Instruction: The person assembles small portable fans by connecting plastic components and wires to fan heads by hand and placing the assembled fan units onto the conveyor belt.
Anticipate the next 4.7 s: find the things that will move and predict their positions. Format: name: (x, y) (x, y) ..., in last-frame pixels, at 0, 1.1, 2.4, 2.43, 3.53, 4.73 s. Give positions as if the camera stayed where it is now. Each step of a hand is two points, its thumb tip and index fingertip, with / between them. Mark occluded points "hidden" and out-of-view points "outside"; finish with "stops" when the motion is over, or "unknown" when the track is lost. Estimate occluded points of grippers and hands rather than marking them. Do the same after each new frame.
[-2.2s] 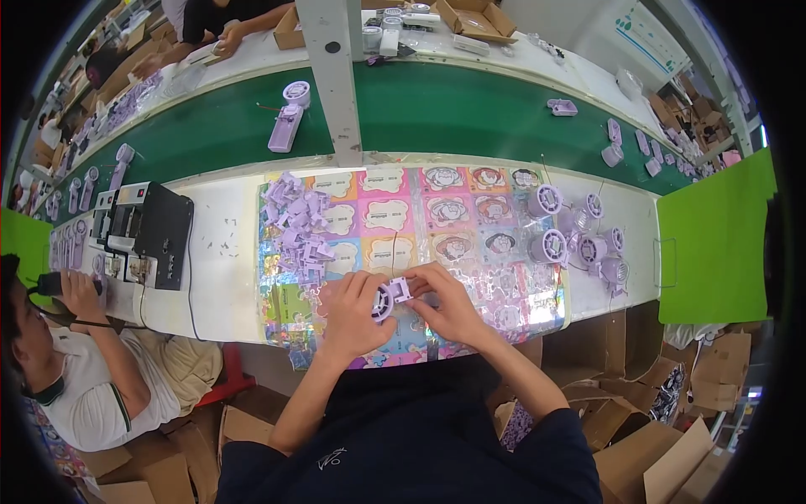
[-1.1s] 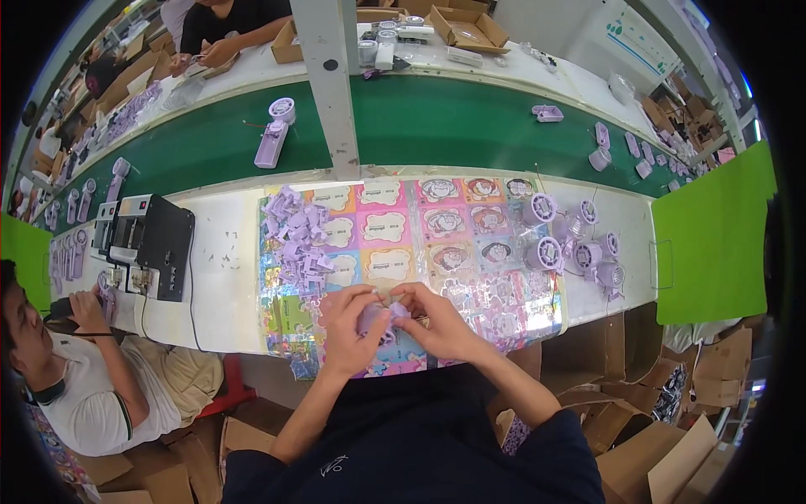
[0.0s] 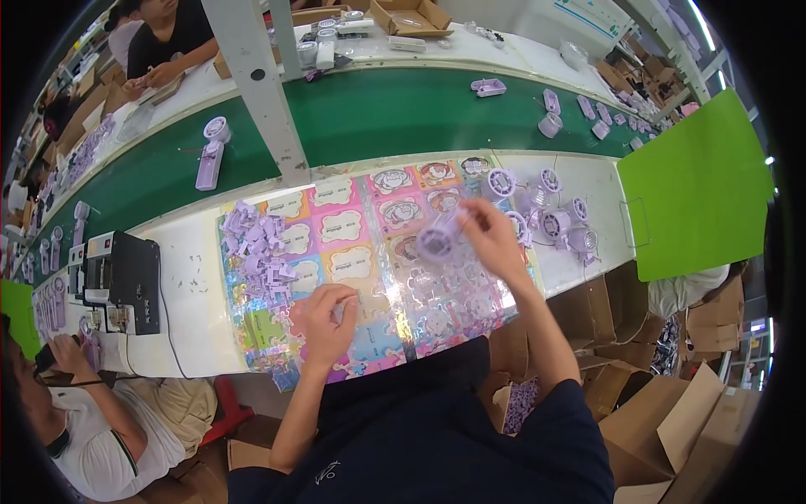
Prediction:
round purple fan head with wires: (436, 243) (468, 180) (477, 192) (479, 192) hidden (461, 244)
small purple hinge connector: (458, 219) hidden hidden hidden hidden (441, 244)
purple fan handle shell: (489, 87) (489, 87) (489, 87) (489, 87) (461, 82) (398, 258)
right hand: (455, 220)/(455, 208) (460, 175)/(463, 174) (473, 202)/(476, 174) (476, 201)/(480, 173) (454, 111)/(454, 92) (467, 259)/(457, 236)

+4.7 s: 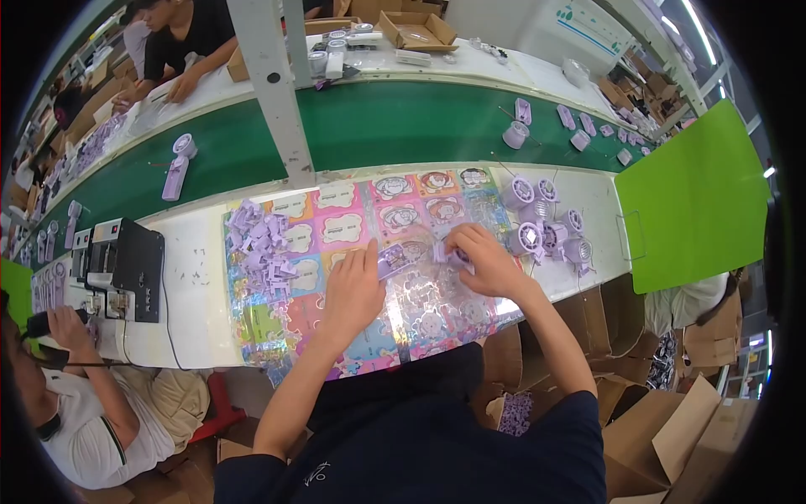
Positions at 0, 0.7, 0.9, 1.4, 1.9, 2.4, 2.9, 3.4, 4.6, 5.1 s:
round purple fan head with wires: (458, 251) (421, 281) (419, 283) (422, 275) (369, 117) (339, 114) stops
small purple hinge connector: (440, 251) (396, 287) (393, 292) (396, 279) (363, 136) (340, 132) stops
purple fan handle shell: (397, 258) (377, 297) (377, 300) (378, 285) (359, 158) (340, 153) stops
round purple fan head with wires: (515, 134) (515, 134) (515, 134) (515, 134) (515, 134) (515, 134) (515, 134) (456, 128) (343, 293) (341, 286)
small purple hinge connector: hidden hidden hidden hidden hidden hidden hidden hidden (290, 235) (332, 259)
left hand: (376, 283)/(371, 240) (373, 318)/(380, 275) (383, 317)/(379, 277) (397, 291)/(390, 274) (367, 138)/(350, 138) (368, 175)/(358, 159) (390, 202)/(391, 199) (402, 200)/(394, 191) (380, 307)/(380, 278) (374, 302)/(365, 274)
right hand: (464, 265)/(455, 242) (418, 298)/(415, 261) (415, 301)/(409, 265) (423, 290)/(423, 249) (442, 262)/(450, 250) (496, 253)/(513, 240) (476, 167)/(471, 149) (455, 147)/(461, 123) (299, 247)/(294, 227) (392, 281)/(413, 267)

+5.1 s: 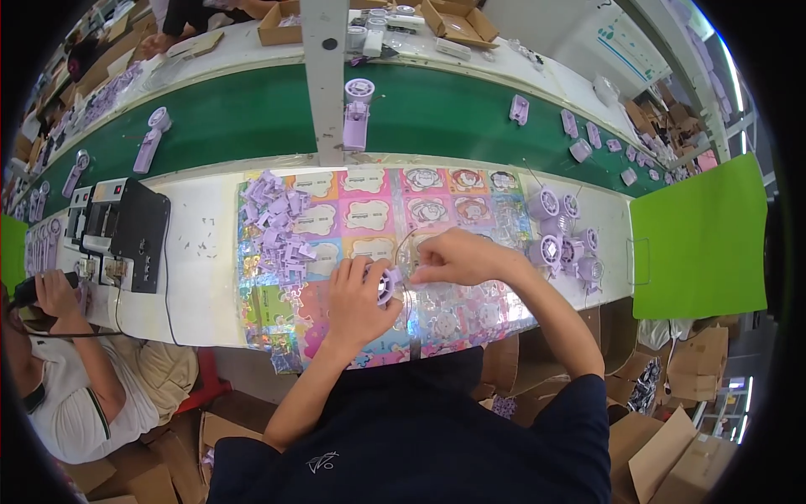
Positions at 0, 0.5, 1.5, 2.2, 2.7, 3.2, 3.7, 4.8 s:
round purple fan head with wires: (382, 285) (382, 287) (369, 297) (369, 264) (375, 264) (371, 256) (450, 275) (458, 271)
small purple hinge connector: (355, 246) (397, 276) (389, 285) (380, 246) (397, 254) (393, 246) hidden (428, 269)
purple fan handle shell: (519, 110) (519, 110) (519, 110) (519, 110) (499, 104) (423, 152) (410, 216) (408, 267)
left hand: (392, 295)/(387, 266) (391, 294)/(383, 263) (385, 293)/(372, 275) (366, 254)/(364, 249) (379, 259)/(378, 247) (379, 249)/(375, 239) (434, 261)/(441, 248) (414, 289)/(417, 254)
right hand: (415, 277)/(436, 264) (386, 263)/(405, 265) (390, 292)/(388, 273) (404, 233)/(399, 217) (487, 134)/(486, 109) (443, 188)/(428, 166) (443, 313)/(451, 263) (443, 285)/(466, 237)

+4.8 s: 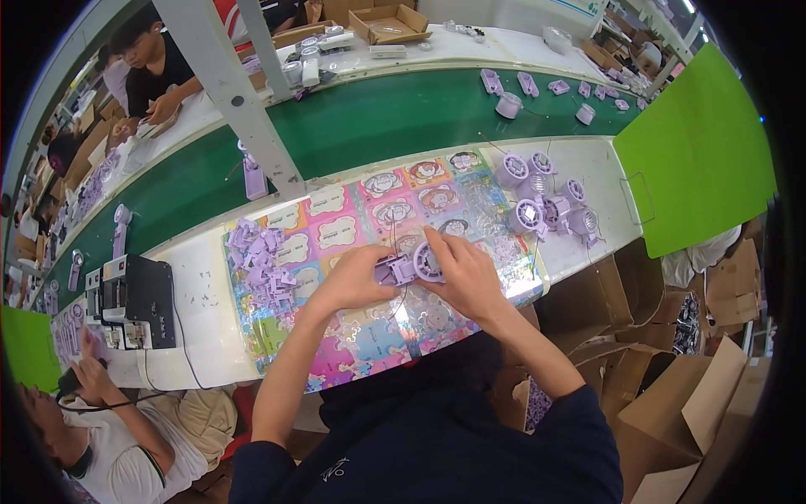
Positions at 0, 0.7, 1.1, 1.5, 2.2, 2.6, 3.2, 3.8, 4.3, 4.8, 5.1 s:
round purple fan head with wires: (429, 262) (433, 255) (408, 138) (360, 110) (333, 112) stops
small purple hinge connector: (403, 268) (407, 260) (391, 161) (353, 126) (328, 130) stops
purple fan handle shell: (387, 271) (390, 266) (372, 186) (346, 148) (323, 149) stops
round purple fan head with wires: (509, 106) (509, 106) (509, 106) (509, 106) (509, 106) (485, 110) (399, 137) (368, 209) (343, 272) (355, 273) (364, 289)
small purple hinge connector: hidden hidden hidden hidden hidden hidden hidden hidden (382, 220) (385, 267) (379, 284)
left hand: (397, 290)/(394, 257) (407, 271)/(402, 250) (389, 170)/(385, 168) (354, 131)/(341, 137) (382, 182)/(379, 180) (383, 186)/(380, 168) (380, 171)/(386, 166) (406, 279)/(398, 246) (388, 281)/(371, 252) (389, 286)/(363, 264) (368, 286)/(363, 281)
right hand: (424, 280)/(429, 227) (437, 263)/(434, 217) (450, 234)/(459, 222) (447, 236)/(456, 229) (444, 203)/(443, 198) (489, 112)/(488, 98) (409, 180)/(401, 148) (301, 283)/(289, 266) (379, 226)/(387, 220) (385, 265)/(397, 266) (380, 289)/(386, 279)

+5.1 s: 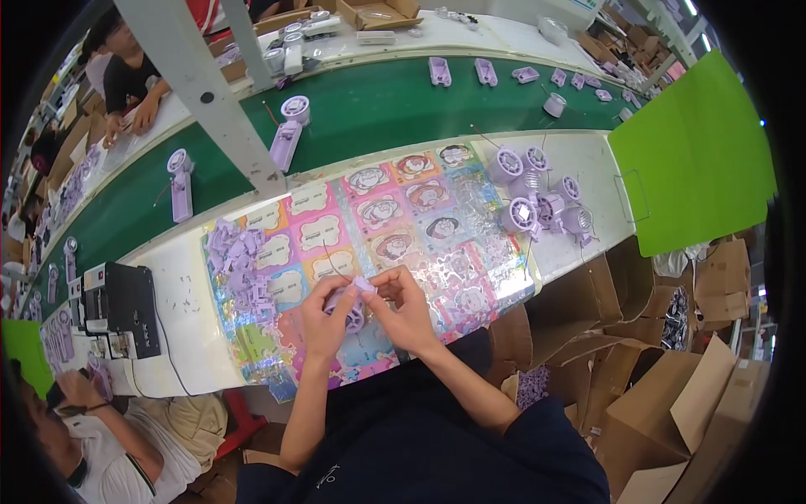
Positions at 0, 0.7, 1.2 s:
round purple fan head with wires: (346, 311) (329, 271) (338, 276)
small purple hinge connector: (363, 287) (332, 254) (347, 260)
left hand: (352, 290)/(346, 284) (324, 256)/(326, 258) (336, 266)/(333, 263)
right hand: (364, 293)/(370, 281) (403, 158)/(396, 136) (436, 105)/(420, 86)

